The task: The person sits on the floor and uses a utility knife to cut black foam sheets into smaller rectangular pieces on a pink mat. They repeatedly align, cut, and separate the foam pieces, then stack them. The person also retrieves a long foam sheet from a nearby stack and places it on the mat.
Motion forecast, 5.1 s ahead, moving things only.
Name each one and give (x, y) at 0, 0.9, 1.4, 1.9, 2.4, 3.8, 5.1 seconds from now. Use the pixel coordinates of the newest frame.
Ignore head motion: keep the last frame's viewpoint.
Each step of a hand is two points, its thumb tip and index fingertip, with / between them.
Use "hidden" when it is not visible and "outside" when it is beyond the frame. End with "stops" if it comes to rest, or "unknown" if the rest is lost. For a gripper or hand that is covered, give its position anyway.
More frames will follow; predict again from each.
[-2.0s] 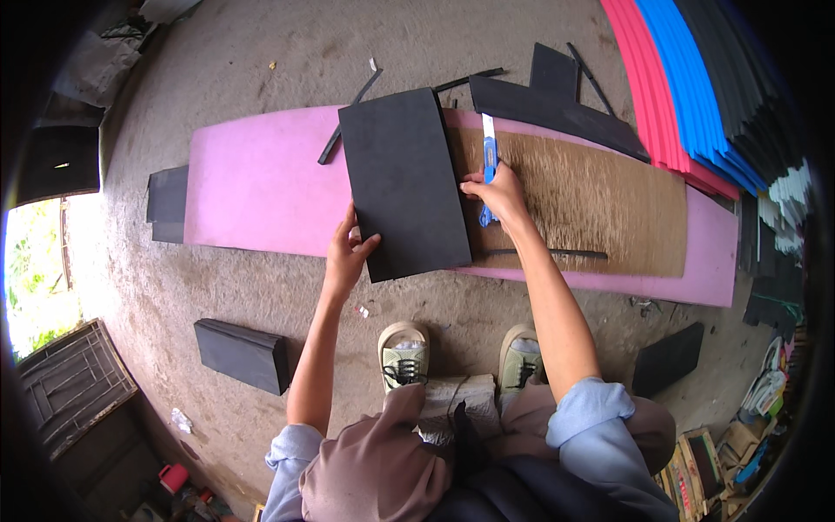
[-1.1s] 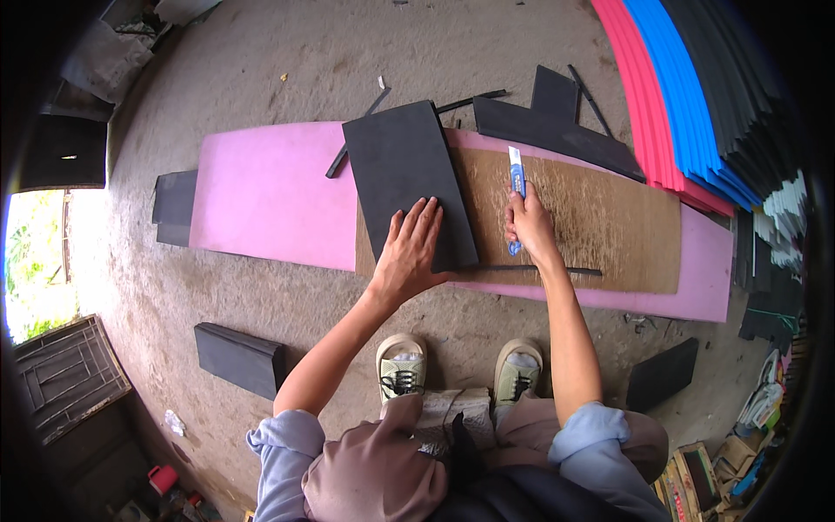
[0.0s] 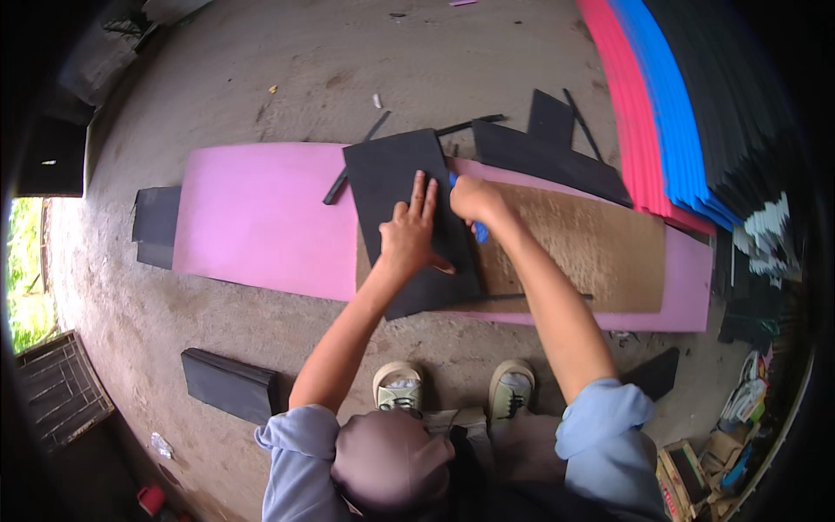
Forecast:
blue utility knife: (466, 206) (498, 319) (445, 142) (464, 183) (497, 309) (559, 169) (619, 231)
black rectangular template: (410, 222) (410, 222) (410, 222) (410, 222) (410, 222) (343, 231) (341, 240)
black rectangular foam piece: hidden hidden hidden hidden hidden (479, 175) (529, 269)
left hand: (445, 272)/(432, 181) (437, 262)/(425, 172) (444, 273)/(430, 178) (446, 270)/(433, 176) (446, 259)/(431, 176) (370, 224)/(344, 183) (536, 239)/(530, 173)
right hand: (463, 197)/(462, 210) (493, 314)/(496, 317) (446, 144)/(456, 148) (453, 169)/(453, 181) (494, 306)/(502, 308) (532, 178)/(551, 167) (616, 253)/(611, 246)

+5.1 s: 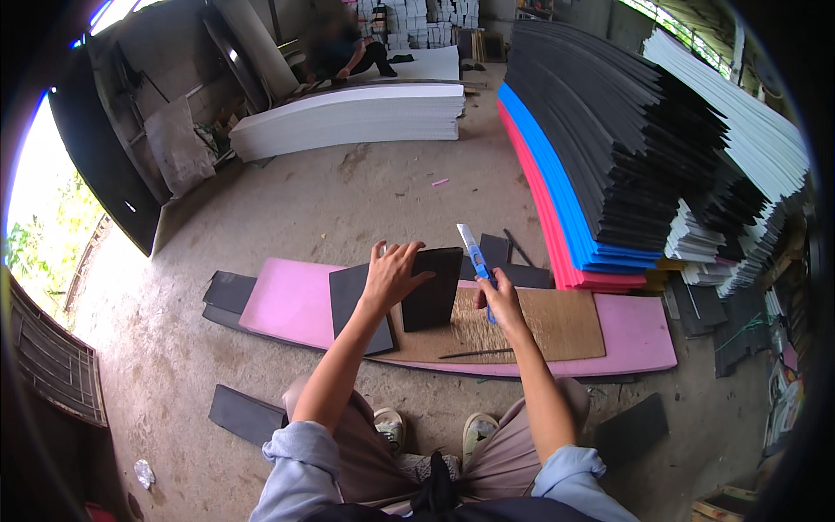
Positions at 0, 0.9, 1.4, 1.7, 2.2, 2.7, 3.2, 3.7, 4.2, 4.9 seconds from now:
blue utility knife: (479, 268) (469, 281) (456, 283) (454, 281) (454, 290) (452, 293) (451, 293) (450, 300) (449, 306) (444, 360)
black rectangular foam piece: (432, 287) (426, 302) (423, 302) (424, 301) (424, 304) (423, 302) (423, 299) (423, 292) stops
left hand: (431, 273)/(421, 246) (443, 269)/(439, 256) (440, 266)/(435, 260) (440, 270)/(432, 262) (439, 275)/(432, 265) (449, 272)/(444, 264) (450, 275)/(444, 268) (451, 273)/(446, 266) (451, 272)/(442, 263) (441, 261)/(433, 255)
right hand: (480, 278)/(481, 278) (467, 295)/(478, 292) (454, 298)/(466, 295) (453, 297)/(465, 294) (454, 307)/(467, 306) (451, 304)/(462, 302) (455, 308)/(459, 305) (449, 316)/(452, 314) (451, 318)/(458, 318) (447, 371)/(453, 369)

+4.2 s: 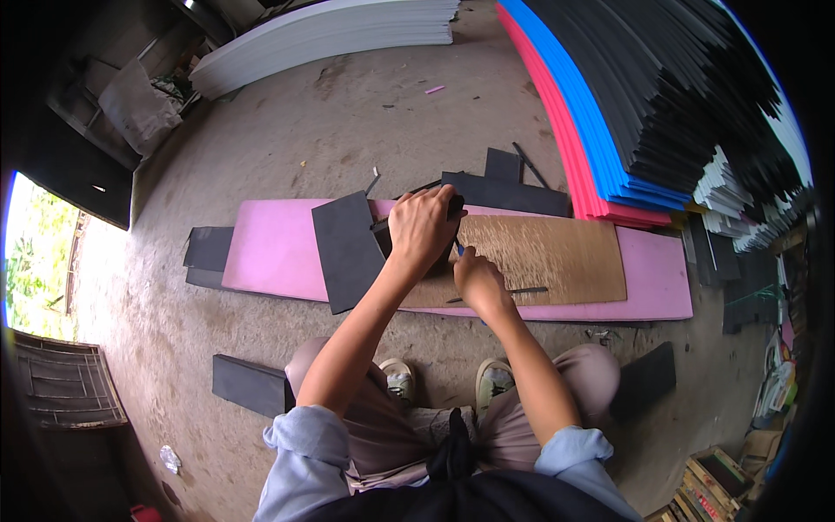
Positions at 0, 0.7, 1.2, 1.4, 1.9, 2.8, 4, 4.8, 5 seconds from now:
blue utility knife: (461, 251) (454, 303) (516, 239) (523, 236) (544, 223) (429, 238) (447, 238) stops
black rectangular foam piece: (425, 236) (425, 230) (419, 226) (414, 234) (403, 253) (341, 223) (250, 385) stops
thin black foam strip: hidden hidden hidden hidden (475, 170) (441, 187) stops
left hand: (463, 211)/(451, 200) (450, 197)/(439, 188) (400, 174)/(387, 166) (359, 174)/(360, 169) (308, 204)/(302, 179) (347, 273)/(326, 259) (285, 409)/(265, 411) (330, 301)/(311, 280) (391, 272)/(386, 253)
right hand: (462, 262)/(470, 261) (457, 314)/(463, 310) (495, 247)/(511, 235) (500, 251)/(513, 232) (518, 214)/(530, 213) (436, 244)/(437, 232) (288, 378)/(281, 366) (374, 290)/(368, 282) (459, 272)/(456, 257)

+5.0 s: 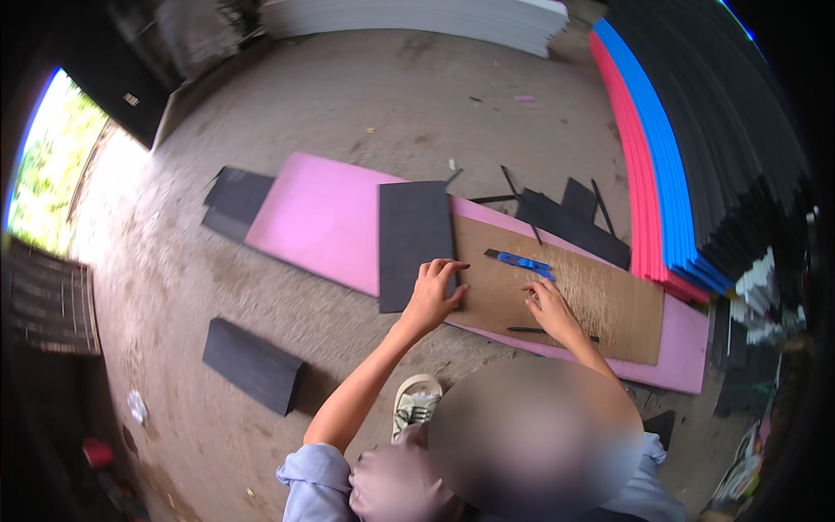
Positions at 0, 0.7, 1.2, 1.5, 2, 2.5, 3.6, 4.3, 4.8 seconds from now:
blue utility knife: (522, 262) (566, 277) (599, 286) (632, 281) (620, 298) (610, 260) (595, 281) (594, 295) (594, 295)
black rectangular template: (416, 244) (406, 241) (406, 241) (406, 241) (406, 241) (406, 241) (423, 223) (472, 261) (473, 264)
long black foam sheet: (574, 227) (568, 238) (560, 189) (544, 203) (557, 268) stops
thin black foam strip: (521, 202) (521, 202) (493, 184) (440, 219) (443, 230) (505, 191) (497, 187) stops
left hand: (464, 285)/(464, 263) (523, 214)/(516, 185) (509, 166)/(499, 161) (452, 189)/(447, 186) (475, 230)/(464, 218) (466, 229)/(467, 216) (342, 217)/(345, 214) (402, 271)/(400, 261) (405, 279)/(404, 265)
right hand: (527, 302)/(528, 285) (579, 301)/(579, 289) (604, 307)/(607, 301) (626, 304)/(628, 301) (611, 323)/(612, 322) (604, 286)/(605, 283) (593, 308)/(597, 306) (544, 282)/(546, 275) (540, 286)/(546, 277)

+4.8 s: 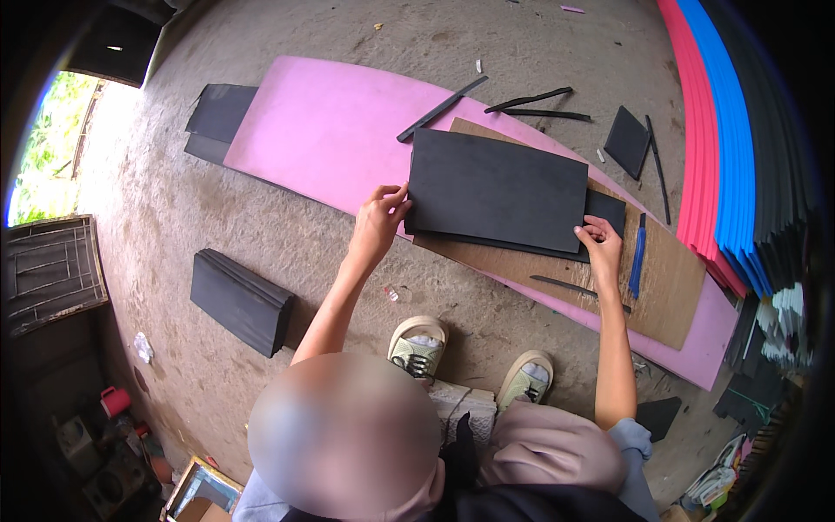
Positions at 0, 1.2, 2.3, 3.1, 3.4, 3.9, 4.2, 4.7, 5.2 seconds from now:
blue utility knife: (638, 254) (638, 254) (633, 250) (600, 211) (596, 193) (585, 224) (575, 272) (604, 205) (588, 197)
left hand: (408, 203)/(408, 185) (411, 237)/(413, 206) (514, 263)/(541, 220) (563, 237)/(571, 190) (562, 239)/(571, 192) (560, 240)/(574, 198) (560, 237)/(576, 196) (551, 243)/(572, 196) (553, 243)/(573, 193)
right hand: (577, 229)/(584, 218) (575, 233)/(582, 222) (629, 260)/(646, 253) (589, 221)/(599, 216) (585, 200)/(593, 200) (578, 227)/(582, 228) (567, 275)/(573, 274) (591, 213)/(594, 217) (579, 196)/(579, 200)

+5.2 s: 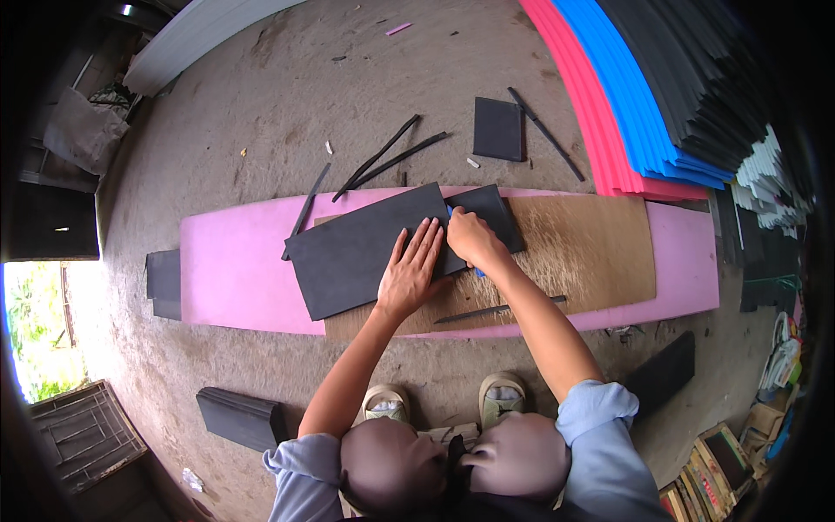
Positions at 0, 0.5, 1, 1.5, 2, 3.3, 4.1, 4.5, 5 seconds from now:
blue utility knife: (457, 224) (479, 291) (483, 191) (465, 198) (529, 218) (468, 295) (455, 287) (496, 256) (551, 215)
black rectangular template: (376, 249) (376, 249) (376, 249) (298, 232) (269, 263) stops
long black foam sheet: (485, 214) (485, 214) (479, 231) (413, 259) (463, 267) (388, 281) (391, 285) (393, 289) (325, 218)
right hand: (457, 223)/(463, 225) (483, 301)/(489, 294) (480, 221)/(494, 195) (468, 229)/(477, 198) (546, 234)/(541, 167) (469, 296)/(484, 288) (465, 292)/(472, 284) (457, 294)/(467, 288) (538, 198)/(539, 201)

